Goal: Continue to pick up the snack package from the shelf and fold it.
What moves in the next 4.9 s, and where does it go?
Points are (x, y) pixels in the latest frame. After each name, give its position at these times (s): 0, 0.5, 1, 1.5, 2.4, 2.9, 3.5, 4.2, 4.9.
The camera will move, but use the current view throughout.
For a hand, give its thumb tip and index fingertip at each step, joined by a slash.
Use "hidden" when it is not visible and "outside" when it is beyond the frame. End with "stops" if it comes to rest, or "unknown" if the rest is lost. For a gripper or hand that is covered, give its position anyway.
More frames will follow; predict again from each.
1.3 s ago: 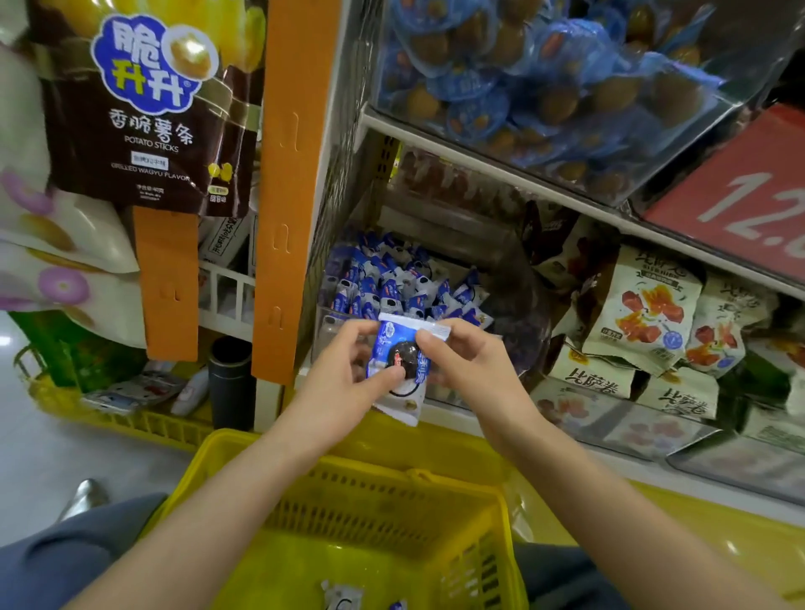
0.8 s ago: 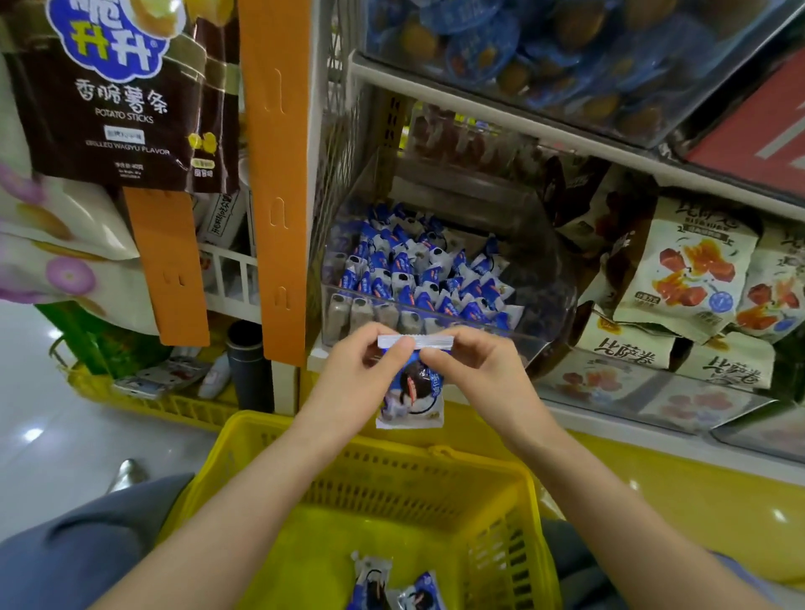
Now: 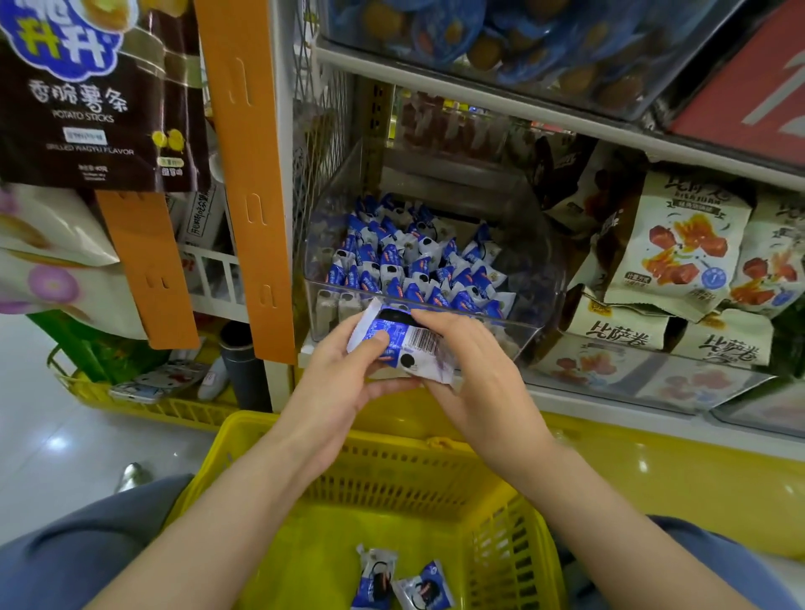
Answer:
small blue and white snack packet: (402, 343) (421, 337) (414, 303) (475, 192) hidden hidden hidden hidden hidden
small blue and white snack packet: hidden hidden hidden hidden hidden hidden (387, 245) (407, 378) (410, 315)
left hand: (385, 332)/(398, 305) (420, 333)/(416, 307) (409, 298)/(419, 262) (390, 286)/(396, 288) (384, 288)/(384, 306) (388, 298)/(388, 312) (382, 261)/(371, 229) (388, 324)/(391, 350) (367, 282)/(402, 289)
right hand: (414, 374)/(409, 312) (441, 319)/(425, 341) (416, 322)/(410, 297) (470, 195)/(484, 190) (482, 219)/(477, 217) (464, 219)/(464, 228) (399, 199)/(389, 202) (399, 346)/(395, 329) (412, 342)/(419, 296)

